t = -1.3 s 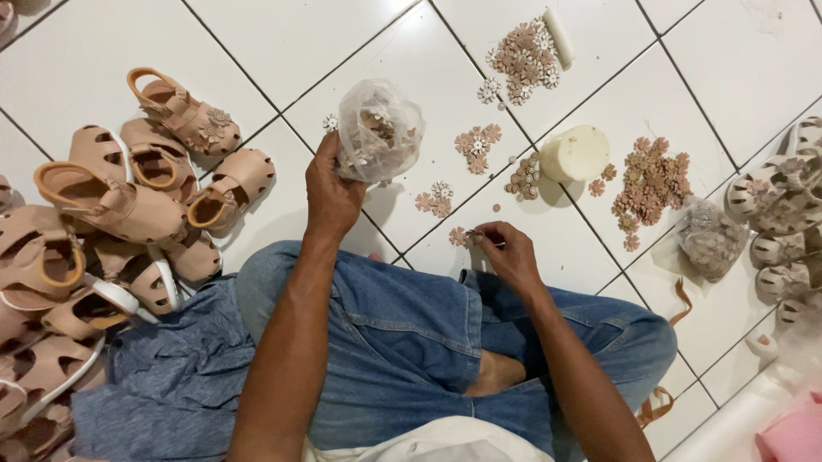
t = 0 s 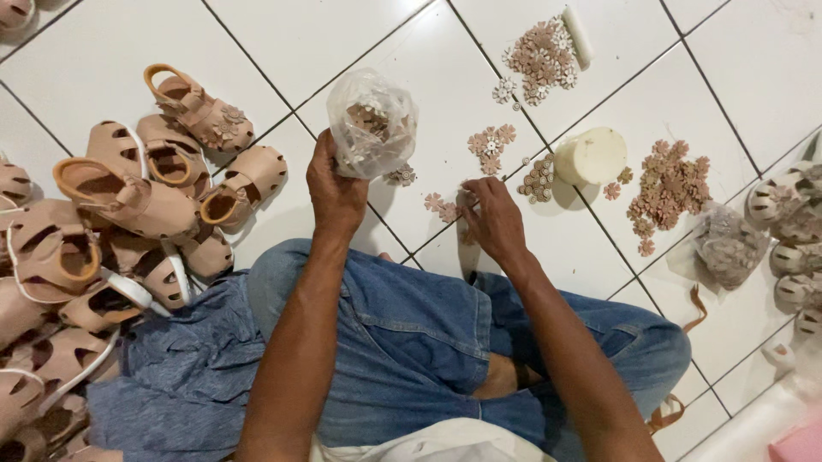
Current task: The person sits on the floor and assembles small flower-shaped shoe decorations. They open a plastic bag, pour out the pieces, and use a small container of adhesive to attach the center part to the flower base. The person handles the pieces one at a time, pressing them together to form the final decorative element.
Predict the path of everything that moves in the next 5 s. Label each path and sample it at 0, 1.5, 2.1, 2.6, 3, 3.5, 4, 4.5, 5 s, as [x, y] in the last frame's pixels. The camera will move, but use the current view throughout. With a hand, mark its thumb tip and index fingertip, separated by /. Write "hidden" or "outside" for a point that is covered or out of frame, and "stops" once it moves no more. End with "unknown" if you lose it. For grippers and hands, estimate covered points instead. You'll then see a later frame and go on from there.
clear plastic bag of flower pieces: [371, 124] [378, 126] [382, 128] [386, 127] [411, 146] [423, 169] [433, 159] [430, 162] [423, 175]
pink flower cutout: [434, 201] [434, 201] [431, 203] [462, 241] hidden hidden hidden hidden hidden
left hand: [371, 158]/[353, 122] [375, 158]/[359, 125] [379, 158]/[364, 127] [381, 157]/[367, 127] [395, 162]/[391, 129] [414, 179]/[418, 146] [404, 174]/[406, 141] [405, 176]/[403, 142] [417, 178]/[417, 149]
right hand: [463, 208]/[465, 185] [470, 211]/[474, 203] [429, 209]/[438, 191] [457, 242]/[466, 233] [432, 215]/[423, 212] [449, 174]/[444, 166] [504, 167]/[504, 162] [507, 146]/[518, 128] [439, 188]/[446, 180]

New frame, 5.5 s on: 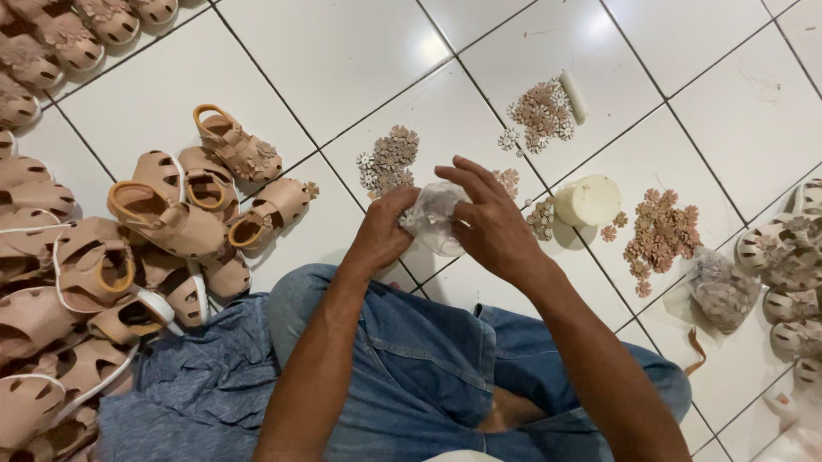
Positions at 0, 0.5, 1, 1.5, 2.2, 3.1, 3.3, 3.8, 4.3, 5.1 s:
left hand: [438, 224]/[436, 200] [431, 222]/[427, 194] [421, 222]/[419, 186] [426, 220]/[423, 188] stops
right hand: [446, 224]/[451, 225] [513, 252]/[505, 241] [472, 268]/[480, 251] [484, 260]/[491, 253] [500, 259]/[501, 248] [497, 253]/[504, 246] [482, 261]/[493, 260] [507, 238]/[510, 226] [472, 273]/[477, 268] [499, 269]/[498, 261]

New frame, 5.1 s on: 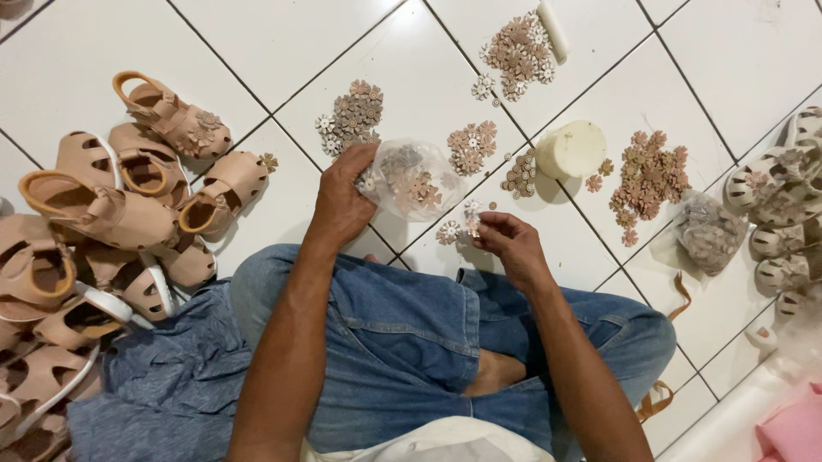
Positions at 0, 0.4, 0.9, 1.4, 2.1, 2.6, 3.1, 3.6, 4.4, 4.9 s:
right hand: [482, 228]/[480, 220] [490, 214]/[491, 200] [469, 225]/[475, 216] [457, 235]/[455, 223] [466, 237]/[473, 231] [488, 196]/[490, 197] [500, 158]/[504, 160] [485, 152]/[493, 147] [453, 222]/[464, 214] [464, 214]/[468, 206]

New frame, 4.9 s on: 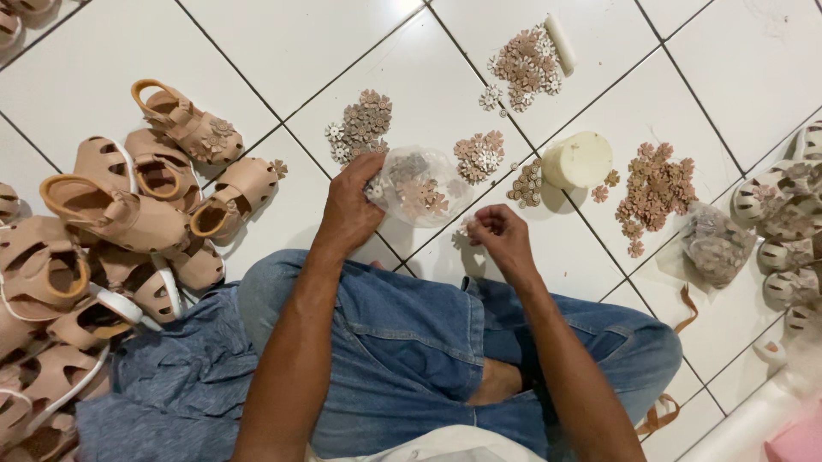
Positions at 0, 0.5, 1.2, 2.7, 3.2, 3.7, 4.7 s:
right hand: [471, 223]/[475, 215] [500, 177]/[507, 162] [432, 207]/[445, 205] [433, 217]/[450, 211] [472, 194]/[466, 186] [436, 208]/[440, 207] [504, 163]/[500, 162]

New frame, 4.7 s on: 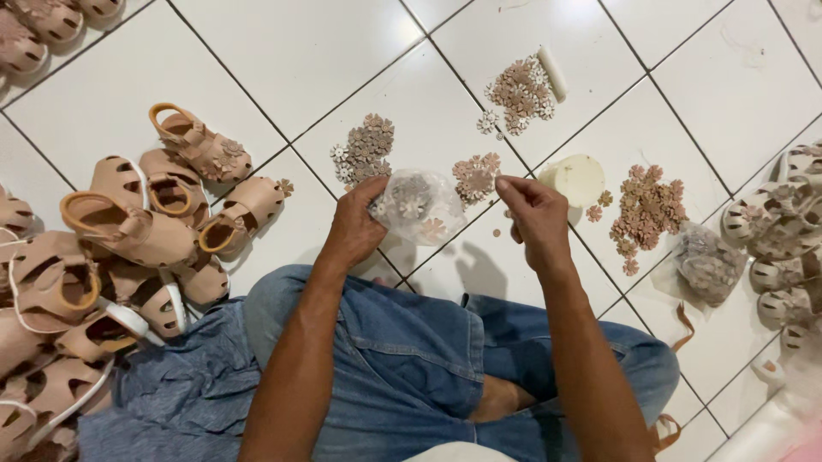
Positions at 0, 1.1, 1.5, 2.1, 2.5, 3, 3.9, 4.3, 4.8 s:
left hand: [405, 211]/[399, 180] [412, 212]/[404, 183] [413, 212]/[403, 184] [421, 217]/[409, 180] [414, 217]/[403, 178] [415, 220]/[412, 185] [419, 226]/[422, 194] [420, 230]/[423, 195] [418, 235]/[421, 201]
right hand: [503, 186]/[498, 185] [496, 170]/[497, 168] [490, 197]/[488, 191] [425, 241]/[441, 229] [482, 204]/[481, 189] [423, 211]/[449, 210] [435, 203]/[449, 206] [452, 206]/[456, 207] [437, 207]/[457, 219]

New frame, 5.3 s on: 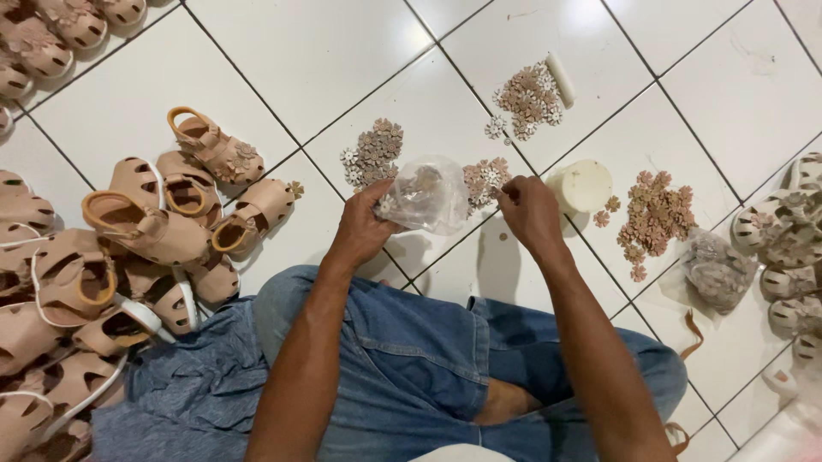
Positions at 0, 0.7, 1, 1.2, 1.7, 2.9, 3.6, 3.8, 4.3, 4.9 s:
clear plastic bag of flower pieces: [425, 195] [434, 211] [434, 201] [430, 198] [428, 201] [430, 205] [435, 207] [433, 197] [432, 204] [684, 299]
small bunch of flower cutouts: hidden hidden [500, 209] [506, 206] [511, 209] [526, 208] hidden hidden hidden hidden
left hand: [416, 223]/[408, 182] [428, 233]/[434, 197] [419, 226]/[417, 184] [410, 226]/[409, 184] [413, 230]/[410, 187] [417, 230]/[413, 191] [427, 232]/[428, 196] [426, 227]/[421, 187] [426, 228]/[424, 185] [416, 244]/[401, 217]
right hand: [494, 189]/[502, 186] [446, 212]/[448, 197] [510, 204]/[506, 192] [527, 214]/[518, 193] [518, 222]/[521, 206] [536, 207]/[533, 199] [460, 193]/[454, 185] [502, 186]/[497, 184] [488, 219]/[498, 165] [719, 334]/[725, 326]

